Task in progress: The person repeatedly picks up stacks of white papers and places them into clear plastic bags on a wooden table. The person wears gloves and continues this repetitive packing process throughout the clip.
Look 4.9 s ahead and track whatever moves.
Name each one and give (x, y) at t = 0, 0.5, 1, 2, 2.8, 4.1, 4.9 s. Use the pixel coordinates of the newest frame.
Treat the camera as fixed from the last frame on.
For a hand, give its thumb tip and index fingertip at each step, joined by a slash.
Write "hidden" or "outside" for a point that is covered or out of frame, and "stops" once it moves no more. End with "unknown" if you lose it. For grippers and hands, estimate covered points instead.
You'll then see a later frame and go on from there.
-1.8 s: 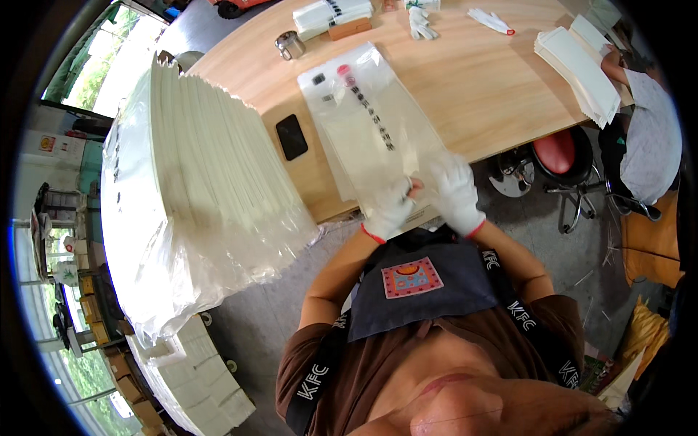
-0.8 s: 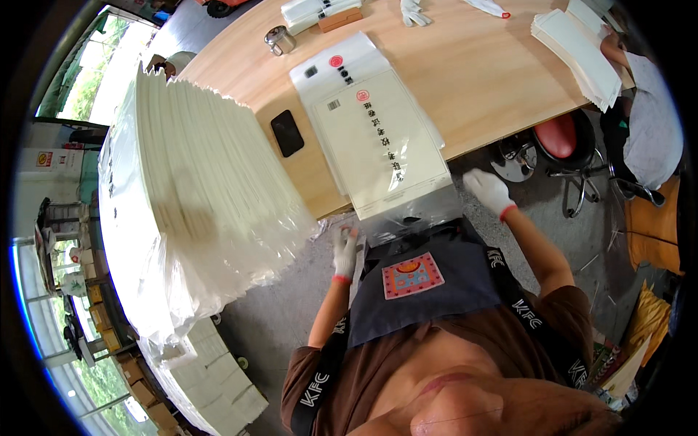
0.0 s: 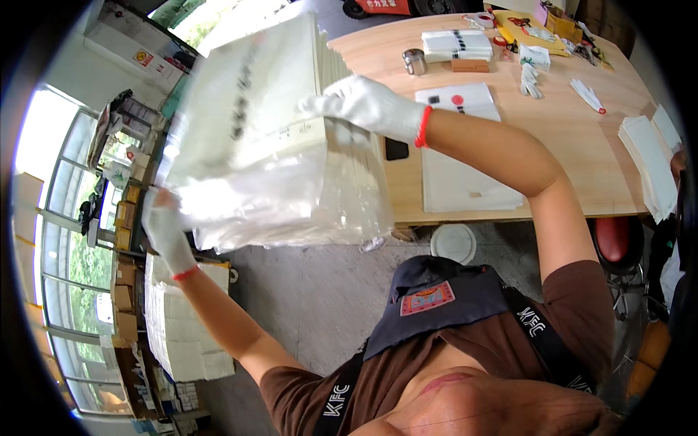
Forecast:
stack of white papers: (648, 163) (648, 163) (648, 163) (648, 162) (591, 160) stops
clear printed plastic bag: hidden hidden hidden hidden hidden (463, 151) (478, 156)
left hand: (162, 189)/(166, 189) (209, 215)/(205, 192) (417, 253)/(419, 249) (611, 151)/(612, 154) (545, 143)/(547, 142) (462, 161)/(460, 166) (510, 216)/(516, 207)
right hand: (305, 112)/(337, 128) (296, 101)/(289, 83) (465, 213)/(460, 198) (672, 213)/(666, 208) (624, 235)/(618, 228) (478, 183)/(477, 186) (498, 214)/(497, 206)

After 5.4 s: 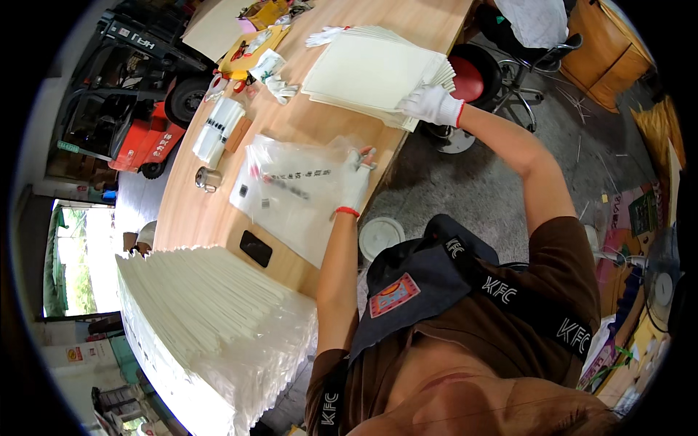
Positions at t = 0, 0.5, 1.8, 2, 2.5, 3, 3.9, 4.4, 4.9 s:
clear printed plastic bag: (305, 174) (296, 182) (293, 197) (307, 202) (345, 228) (339, 212) (166, 361) (171, 368) hidden
white paper sheet: (380, 70) (376, 159) (318, 193) (338, 219) (349, 232) (330, 206) (146, 349) (158, 358) hidden
left hand: (368, 153)/(368, 147) (355, 187)/(359, 176) (352, 197)/(352, 187) (351, 225)/(350, 214) (357, 296)/(354, 303) (373, 304)/(369, 304) outside (346, 242)/(338, 240) (318, 198)/(321, 206)
right hand: (413, 115)/(406, 110) (415, 150)/(405, 149) (349, 214)/(338, 198) (369, 217)/(350, 203) (416, 223)/(422, 218) (432, 218)/(438, 215) (161, 342)/(185, 338) (362, 259)/(370, 265) (340, 203)/(343, 213)

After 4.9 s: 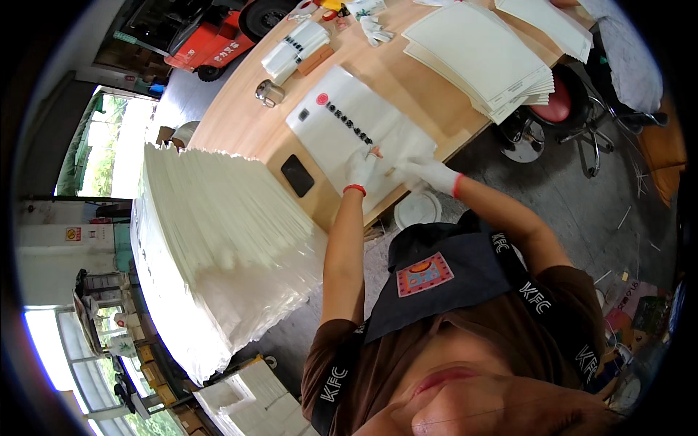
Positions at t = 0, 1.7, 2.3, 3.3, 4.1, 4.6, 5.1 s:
clear printed plastic bag: (360, 133) (374, 139) (362, 155) (363, 156) (363, 129) (375, 146) (405, 190)
white paper sheet: hidden (460, 110) (416, 128) (427, 168) (386, 137) (408, 177) (405, 188)
left hand: (378, 148)/(377, 157) (430, 133)/(434, 132) (327, 127)/(333, 107) (416, 218)/(427, 201) (440, 145)/(447, 131) (384, 197)/(381, 194) (407, 278)/(402, 276)
right hand: (402, 163)/(400, 174) (488, 149)/(488, 136) (486, 169)/(489, 162) (447, 159)/(434, 166) (408, 154)/(404, 142) (436, 143)/(427, 124) (488, 223)/(496, 224)

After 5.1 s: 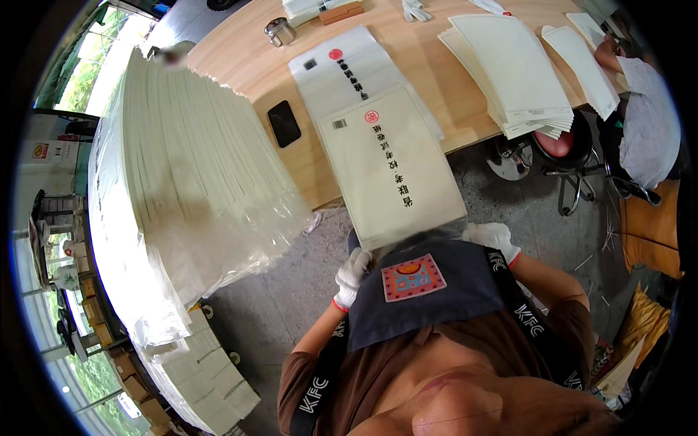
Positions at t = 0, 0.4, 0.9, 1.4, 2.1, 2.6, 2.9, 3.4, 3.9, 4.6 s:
clear printed plastic bag: (394, 169) (389, 145) (272, 148) (128, 224) hidden hidden hidden hidden hidden hidden
white paper sheet: (394, 167) (386, 136) (257, 127) (114, 201) hidden hidden hidden hidden hidden hidden
clear printed plastic bag: hidden hidden (358, 96) (358, 96) (358, 96) (366, 107) (375, 122) (373, 108) (367, 113) (342, 132)
white paper sheet: hidden hidden hidden hidden hidden hidden hidden (516, 66) (472, 127) (407, 150)
left hand: (375, 259)/(370, 255) (351, 241)/(346, 240) (295, 288)/(275, 302) (156, 318)/(149, 317) (381, 134)/(379, 137) (348, 85)/(343, 78) (439, 151)/(443, 141) (442, 113)/(443, 110) (438, 125)/(445, 125) (379, 136)/(385, 109)
right hand: (468, 226)/(475, 229) (472, 202)/(475, 201) (370, 154)/(352, 150) (175, 226)/(209, 224) (410, 173)/(409, 185) (399, 131)/(404, 138) (369, 121)/(370, 114) (508, 120)/(509, 113) (513, 148)/(511, 137) (464, 173)/(464, 168)

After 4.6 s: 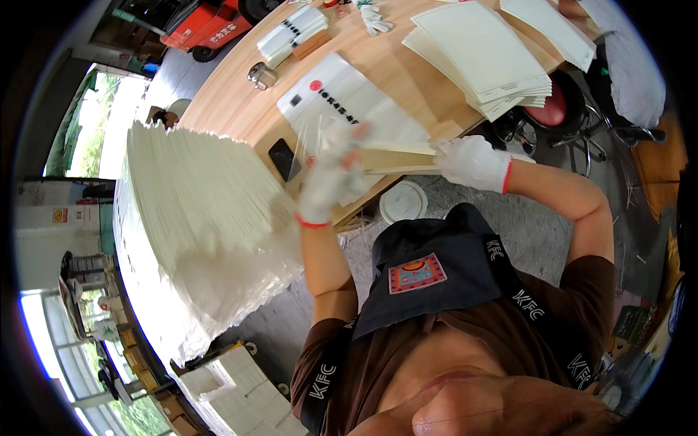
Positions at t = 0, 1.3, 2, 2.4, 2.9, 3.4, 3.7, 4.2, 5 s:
clear printed plastic bag: (325, 158) (379, 167) (383, 155) (292, 163) (157, 259) hidden hidden hidden hidden
white paper sheet: (398, 160) (390, 180) (378, 148) (279, 146) (139, 240) hidden hidden hidden hidden
clear printed plastic bag: hidden hidden hidden (347, 136) (347, 136) (347, 136) (347, 136) (354, 122) (370, 118)
left hand: (357, 154)/(359, 128) (361, 229)/(358, 231) (359, 238)/(362, 241) (325, 248)/(308, 254) (156, 344)/(152, 335) (386, 167)/(379, 163) (377, 150)/(376, 154) (322, 108)/(324, 106) (404, 133)/(406, 127)
right hand: (451, 168)/(451, 163) (451, 178)/(455, 175) (464, 171)/(467, 171) (370, 172)/(356, 169) (145, 238)/(180, 242) (396, 213)/(401, 220) (403, 183)/(404, 193) (407, 144)/(412, 144) (486, 104)/(484, 93)

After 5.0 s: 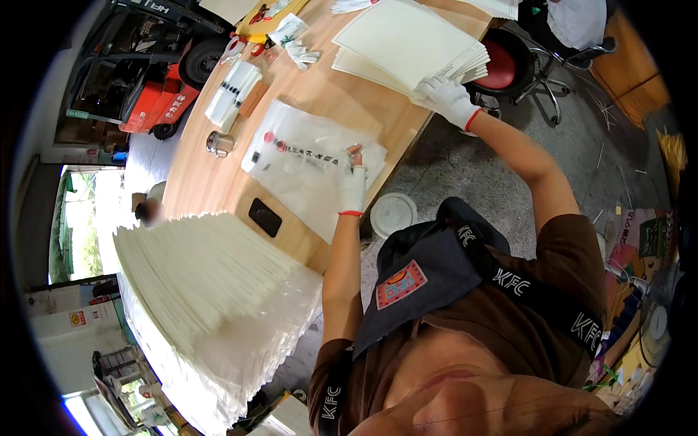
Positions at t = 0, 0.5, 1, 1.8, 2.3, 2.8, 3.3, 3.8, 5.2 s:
clear printed plastic bag: (316, 161) (325, 151) (333, 170) (310, 162) (334, 190) (351, 207) (342, 185) (158, 331) (160, 342)
white paper sheet: (414, 44) (410, 72) (400, 109) (351, 157) (356, 197) (354, 202) (338, 179) (131, 307) (148, 324)
left hand: (361, 156)/(361, 150) (389, 115)/(395, 113) (424, 173)/(402, 140) (393, 189)/(394, 166) (386, 220)/(380, 213) (367, 277)/(363, 283) (349, 244)/(352, 248) outside (317, 167)/(316, 166)
right hand: (429, 96)/(423, 86) (414, 129)/(422, 121) (406, 139)/(409, 134) (357, 173)/(354, 164) (402, 165)/(395, 152) (431, 214)/(441, 209) (400, 174)/(397, 177) (174, 266)/(188, 268) (328, 169)/(333, 174)

